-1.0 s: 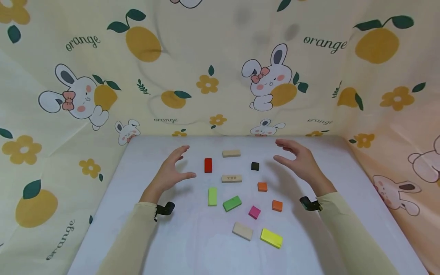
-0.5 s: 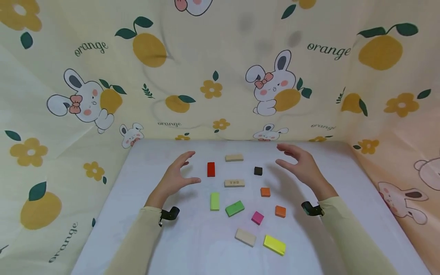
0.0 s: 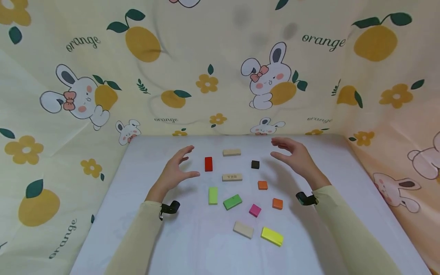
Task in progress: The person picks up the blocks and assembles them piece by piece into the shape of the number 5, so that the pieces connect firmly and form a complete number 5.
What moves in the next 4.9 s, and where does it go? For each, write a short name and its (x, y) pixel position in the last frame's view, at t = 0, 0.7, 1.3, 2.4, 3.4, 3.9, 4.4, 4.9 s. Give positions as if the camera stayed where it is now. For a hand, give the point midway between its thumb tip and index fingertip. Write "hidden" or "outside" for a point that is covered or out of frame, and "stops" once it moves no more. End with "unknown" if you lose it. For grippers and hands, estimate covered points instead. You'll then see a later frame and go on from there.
left hand: (201, 159) (204, 158) (205, 161) (208, 160) (212, 161) stops
right hand: (275, 146) (268, 146) (262, 147) (256, 148) (248, 148) (245, 148) (242, 149) (241, 151)

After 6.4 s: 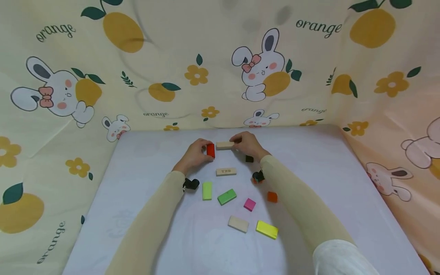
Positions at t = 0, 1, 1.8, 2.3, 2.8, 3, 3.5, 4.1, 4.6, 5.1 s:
right hand: (236, 144) (235, 146) (235, 146) (235, 146) (235, 146) (235, 146) (239, 142) (253, 154) (254, 157) (252, 151)

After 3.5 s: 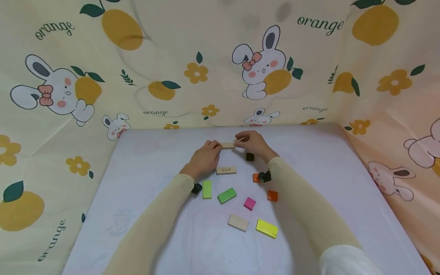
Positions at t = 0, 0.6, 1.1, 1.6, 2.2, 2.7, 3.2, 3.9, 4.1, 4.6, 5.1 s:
small black square block: (250, 157) (250, 157) (250, 156) (247, 150) (242, 147) (239, 145) (238, 145) (238, 146) (238, 146) (238, 146) hidden
left hand: (225, 150) (224, 150) (224, 150) (224, 150) (224, 150) (223, 150) (224, 150) (225, 143) (217, 133) (212, 185) (214, 188)
right hand: (239, 140) (253, 153) (254, 156) (252, 150) (248, 146) (245, 145) (243, 146) (246, 139) (253, 134) (243, 142) (225, 148)

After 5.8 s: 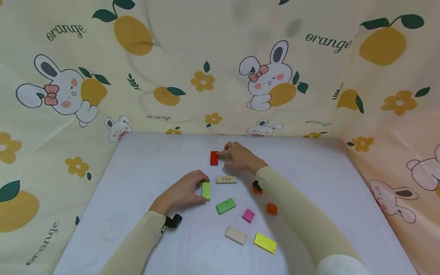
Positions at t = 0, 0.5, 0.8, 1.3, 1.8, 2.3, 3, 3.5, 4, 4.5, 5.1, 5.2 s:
lime green rectangular block: (206, 190) (210, 175) (212, 173) stops
left hand: (213, 191) (217, 176) (219, 174) stops
right hand: (226, 158) (226, 158) (225, 158) (225, 159) (225, 159) (226, 159) (225, 159) (229, 157) (232, 172) (233, 180) (233, 175) (233, 175)

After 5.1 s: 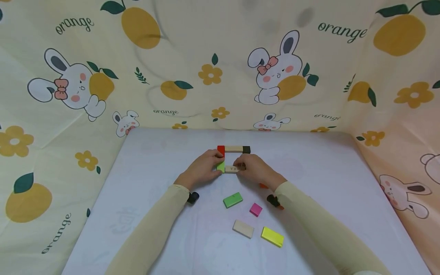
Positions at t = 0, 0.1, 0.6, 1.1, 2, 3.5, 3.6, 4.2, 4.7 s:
small orange square block: (263, 186) (263, 186) (263, 186) (263, 186) (263, 186) (264, 183) (264, 183) (260, 174) (254, 170)
left hand: (228, 166) (228, 166) (228, 166) (228, 161) (234, 176) stops
right hand: (240, 169) (239, 169) (239, 170) (240, 170) (240, 171) (266, 184) (267, 184) (263, 175) (256, 171)

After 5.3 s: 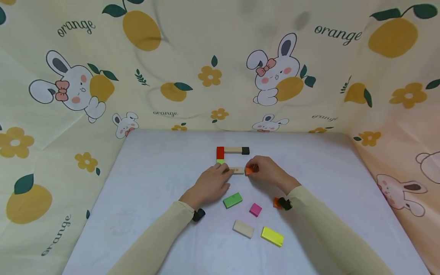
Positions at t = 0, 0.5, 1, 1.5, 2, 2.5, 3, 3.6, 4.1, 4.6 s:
green rectangular block: (232, 200) (232, 200) (232, 200) (232, 200) (232, 200) (232, 200) (236, 194) (250, 179) stops
right hand: (252, 172) (250, 172) (252, 167) (248, 181) (238, 202) (236, 204) (243, 196) (254, 180) (255, 184) (254, 184)

